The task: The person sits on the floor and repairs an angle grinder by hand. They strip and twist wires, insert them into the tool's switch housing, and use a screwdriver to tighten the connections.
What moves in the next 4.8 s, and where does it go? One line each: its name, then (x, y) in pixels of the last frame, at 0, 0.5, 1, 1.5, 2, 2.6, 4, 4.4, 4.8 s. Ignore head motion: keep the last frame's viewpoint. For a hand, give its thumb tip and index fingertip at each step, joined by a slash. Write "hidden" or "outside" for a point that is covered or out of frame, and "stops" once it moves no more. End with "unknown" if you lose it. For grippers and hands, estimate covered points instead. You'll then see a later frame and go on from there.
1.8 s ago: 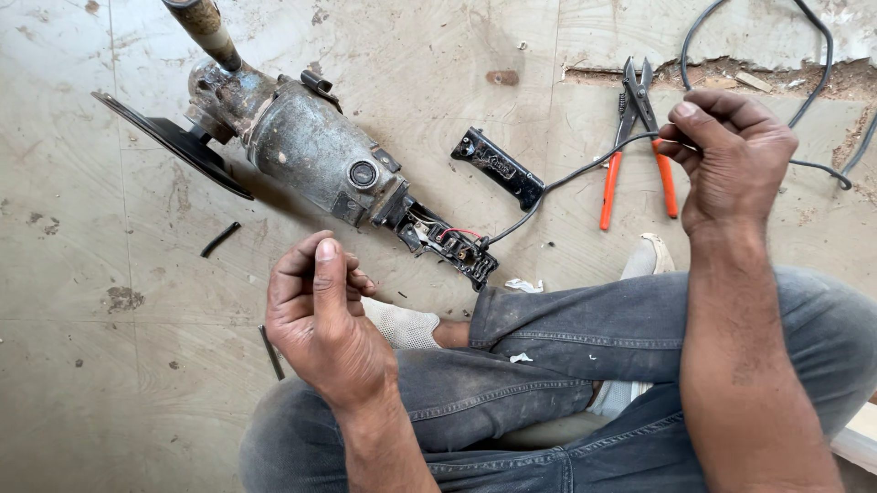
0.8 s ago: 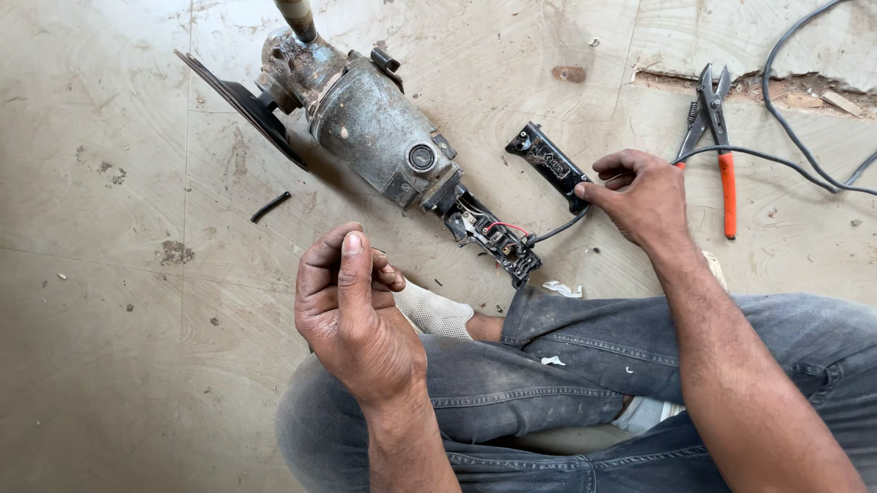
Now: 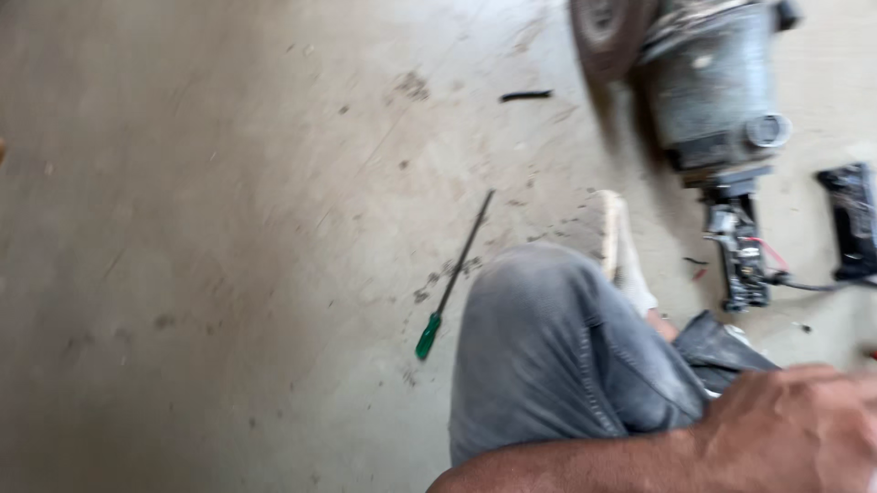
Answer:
black power cord with exposed wire ends: (819, 288) (819, 288) (819, 288) (819, 288) (819, 288) (819, 288) outside outside outside
left hand: outside (454, 335)/(421, 305) (436, 322)/(423, 310) (538, 277)/(527, 263) (653, 332)/(639, 320) (459, 365)/(467, 372) (598, 297)/(592, 299) (600, 300)/(589, 303) (590, 289)/(573, 291)

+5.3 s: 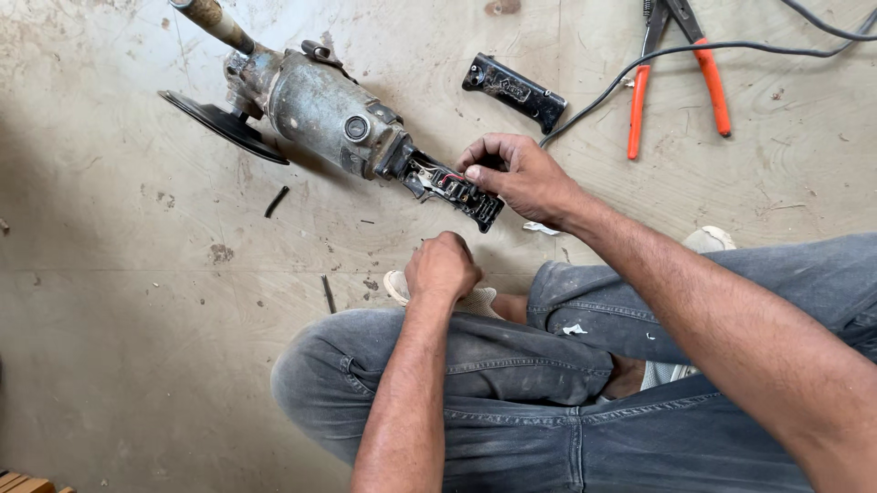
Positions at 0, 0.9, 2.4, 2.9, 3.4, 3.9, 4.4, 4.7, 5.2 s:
left hand: (478, 273)/(465, 258) (478, 269)/(460, 251) (448, 187)/(442, 182) (475, 180)/(471, 174) (480, 178)/(477, 172) (476, 178)/(473, 174) (474, 180)/(471, 175) (472, 180)/(468, 174) (463, 182)/(462, 178)
right hand: (469, 177)/(462, 170) (469, 171)/(475, 156) (464, 171)/(456, 158) (484, 168)/(481, 172) (487, 160)/(483, 166) (477, 163)/(478, 167) (477, 160)/(477, 163) (479, 159)/(475, 158) (474, 164)/(473, 150)

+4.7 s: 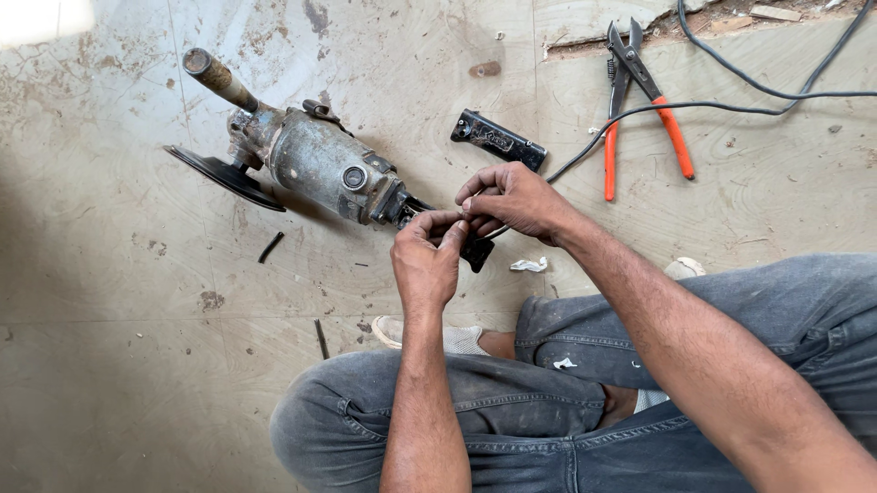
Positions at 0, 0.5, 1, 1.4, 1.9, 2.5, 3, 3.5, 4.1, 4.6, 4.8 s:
left hand: (462, 223)/(458, 217) (453, 225)/(452, 221) (429, 227)/(423, 220) (454, 228)/(450, 224) (460, 230)/(456, 223) (458, 231)/(457, 226) (452, 219)/(455, 220) (450, 213)/(442, 217) (448, 217)/(445, 209) stops
right hand: (468, 204)/(464, 203) (463, 208)/(461, 195) (461, 203)/(472, 183) (456, 204)/(460, 197) (451, 216)/(459, 209) (459, 209)/(462, 205) (457, 202)/(456, 196) (463, 199)/(467, 176) (457, 201)/(464, 168) stops

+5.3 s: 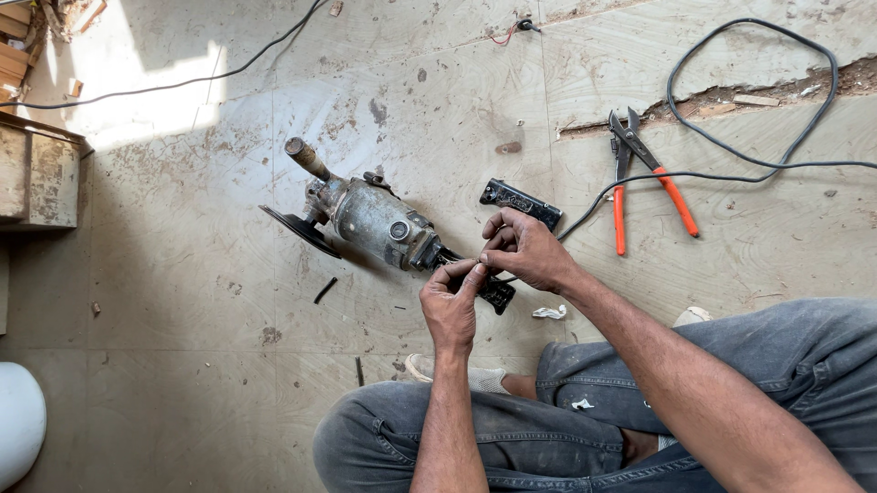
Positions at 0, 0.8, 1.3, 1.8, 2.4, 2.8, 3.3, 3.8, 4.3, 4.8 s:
right hand: (486, 256)/(489, 239) (473, 266)/(469, 260) (476, 270)/(473, 263) (472, 273)/(477, 269) (474, 267)/(480, 259) (484, 264)/(485, 247) (489, 259)/(494, 230) (496, 256)/(499, 230) (500, 256)/(508, 230) (505, 258)/(511, 232)

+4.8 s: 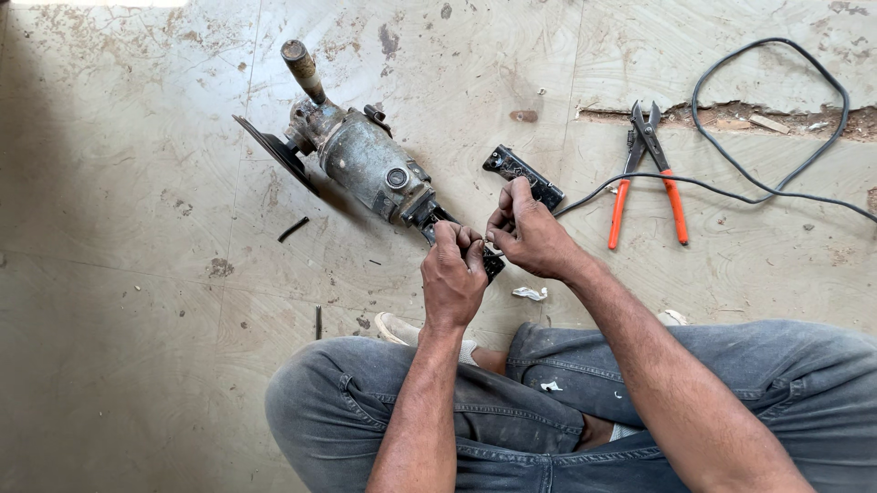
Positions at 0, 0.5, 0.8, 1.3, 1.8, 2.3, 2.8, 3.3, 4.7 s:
black power cord with exposed wire ends: (669, 177) (669, 174) (669, 173) (670, 174) (661, 176) (651, 181) (666, 174) stops
left hand: (479, 241)/(463, 241) (480, 243)/(468, 244) (479, 240)/(464, 242) (482, 248)/(482, 232) (462, 248)/(460, 241) (442, 237)/(445, 243) (464, 241)/(461, 232) (477, 244)/(476, 235) (474, 239)/(473, 238)
right hand: (491, 232)/(504, 206) (491, 234)/(502, 208) (492, 229)/(506, 202) (489, 234)/(509, 209) (472, 236)/(488, 214) (457, 243)/(467, 229) (477, 232)/(487, 223) (484, 231)/(499, 221) (479, 232)/(499, 213)

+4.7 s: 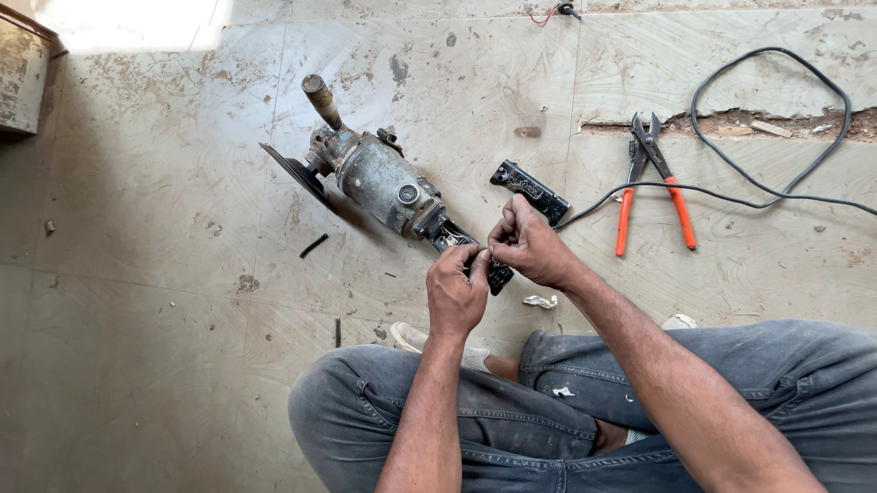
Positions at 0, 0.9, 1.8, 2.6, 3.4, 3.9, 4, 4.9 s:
left hand: (485, 252)/(483, 250) (480, 244)/(484, 245) (481, 255)/(480, 249) (456, 246)/(459, 247) (465, 241)/(468, 237) (471, 241)/(473, 237) (473, 242)/(475, 236) (475, 250)/(475, 249)
right hand: (490, 245)/(508, 226) (502, 219)/(497, 233) (489, 246)/(490, 254) (471, 247)/(474, 246) (479, 234)/(481, 238) (483, 239)/(477, 238) (483, 241)/(477, 238) (479, 240)/(478, 248)

